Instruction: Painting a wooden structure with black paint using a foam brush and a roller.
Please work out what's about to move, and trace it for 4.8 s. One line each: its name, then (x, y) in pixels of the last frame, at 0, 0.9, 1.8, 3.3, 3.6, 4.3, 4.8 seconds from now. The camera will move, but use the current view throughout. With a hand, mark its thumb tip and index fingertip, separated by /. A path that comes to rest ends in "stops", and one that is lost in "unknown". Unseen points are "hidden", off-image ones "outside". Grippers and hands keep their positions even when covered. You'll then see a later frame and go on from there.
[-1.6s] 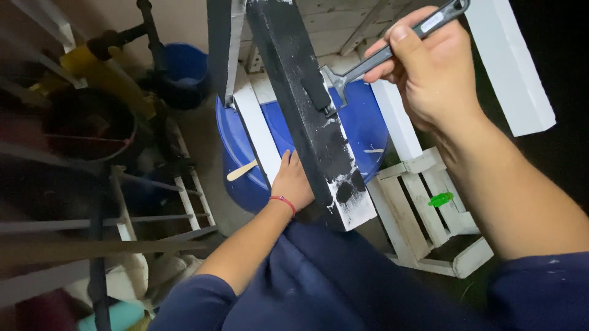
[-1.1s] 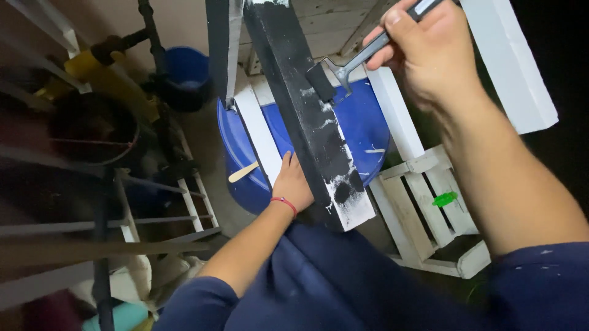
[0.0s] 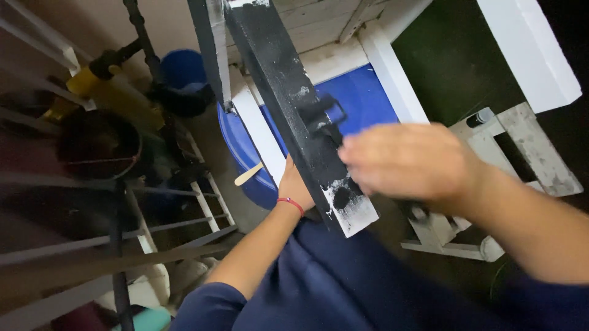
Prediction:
small black paint roller: (339, 140) (352, 123) (308, 28) (276, 94) (290, 82) (346, 128) (332, 142)
left hand: (320, 179)/(319, 157) (302, 181)/(301, 158) (331, 179)/(320, 148) (333, 186)/(325, 150) (338, 187)/(328, 152) (320, 184)/(319, 166) (317, 185)/(314, 174)
right hand: (358, 184)/(353, 174) (390, 159)/(376, 149) outside (299, 35)/(284, 43) (318, 40)/(311, 55) (346, 121)/(361, 132) (328, 145)/(342, 151)

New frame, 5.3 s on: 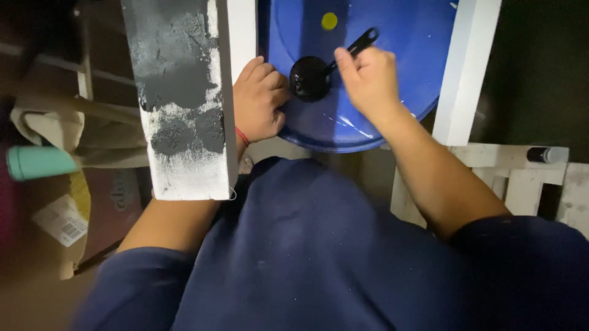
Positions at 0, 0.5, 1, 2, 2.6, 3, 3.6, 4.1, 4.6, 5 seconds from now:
small black paint roller: (339, 61) (336, 58) (366, 47) (367, 79) (394, 203) (401, 72) (125, 93) (89, 139) (70, 155) outside
small round black paint container: (310, 78) (318, 62) stops
left hand: (281, 110)/(288, 94) (280, 111)/(287, 93) (278, 110)/(286, 92) (276, 110)/(286, 98) (273, 108)/(280, 98) (272, 97)/(282, 79) (273, 101)/(284, 79) (275, 103)/(287, 79) (274, 103)/(288, 76) (279, 104)/(293, 70)
right hand: (341, 52)/(353, 79) (335, 51)/(350, 76) (385, 32)/(377, 50) (359, 80)/(360, 74) (424, 233)/(411, 255) (533, 59)/(434, 116) (143, 127)/(129, 112) (108, 157)/(91, 161) (87, 174)/(71, 179) (21, 8)/outside

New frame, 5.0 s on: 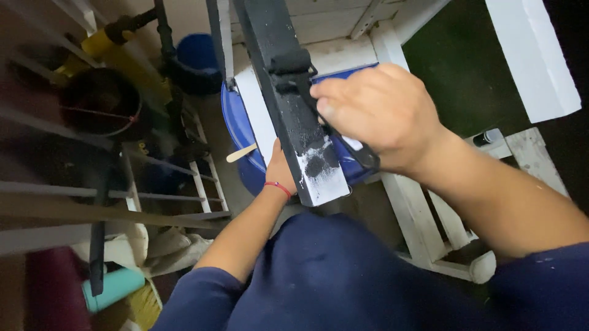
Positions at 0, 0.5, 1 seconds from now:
small black paint roller: (318, 106) (335, 122) (324, 61)
right hand: (330, 125)/(325, 113) (347, 139)/(343, 128) (332, 78)/(332, 67)

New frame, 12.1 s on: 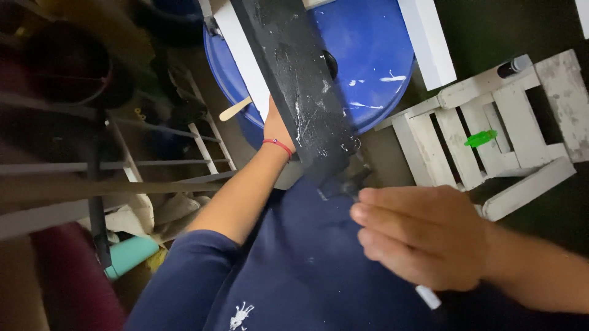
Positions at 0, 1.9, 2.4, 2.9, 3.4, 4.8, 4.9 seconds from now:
small black paint roller: (364, 204) (338, 146) (353, 123) (359, 147) (324, 84) (346, 93) (356, 90)
right hand: (358, 235)/(367, 235) (342, 184)/(339, 174) (349, 146)/(334, 132) (364, 171)/(344, 157) (315, 106)/(304, 95) (333, 105)/(321, 94) (352, 100)/(334, 85)

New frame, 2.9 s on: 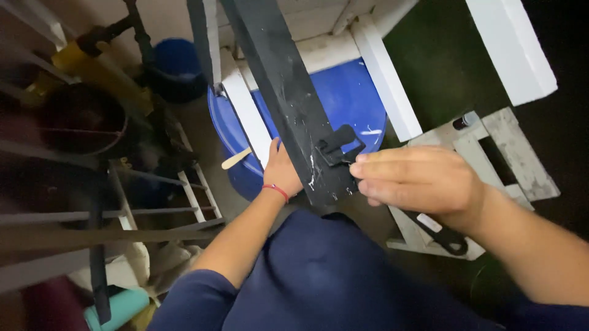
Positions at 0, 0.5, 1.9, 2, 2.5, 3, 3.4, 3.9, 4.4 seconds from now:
small black paint roller: (373, 179) (343, 130) (365, 136) (374, 133) (365, 41) (367, 86) (375, 90) (323, 19) (335, 81)
left hand: (307, 164)/(306, 152) (307, 162)/(303, 152) (306, 161)/(302, 147) (307, 161)/(303, 148) (304, 158)/(299, 142) (302, 159)/(299, 144) (301, 159)/(297, 143) (300, 159)/(295, 143) (296, 159)/(296, 146)
right hand: (376, 200)/(364, 187) (334, 147)/(329, 138) (355, 146)/(344, 137) (373, 141)/(356, 130) (347, 61)/(340, 54) (351, 105)/(346, 97) (358, 109)/(354, 100) (310, 40)/(306, 34) (320, 85)/(314, 88)

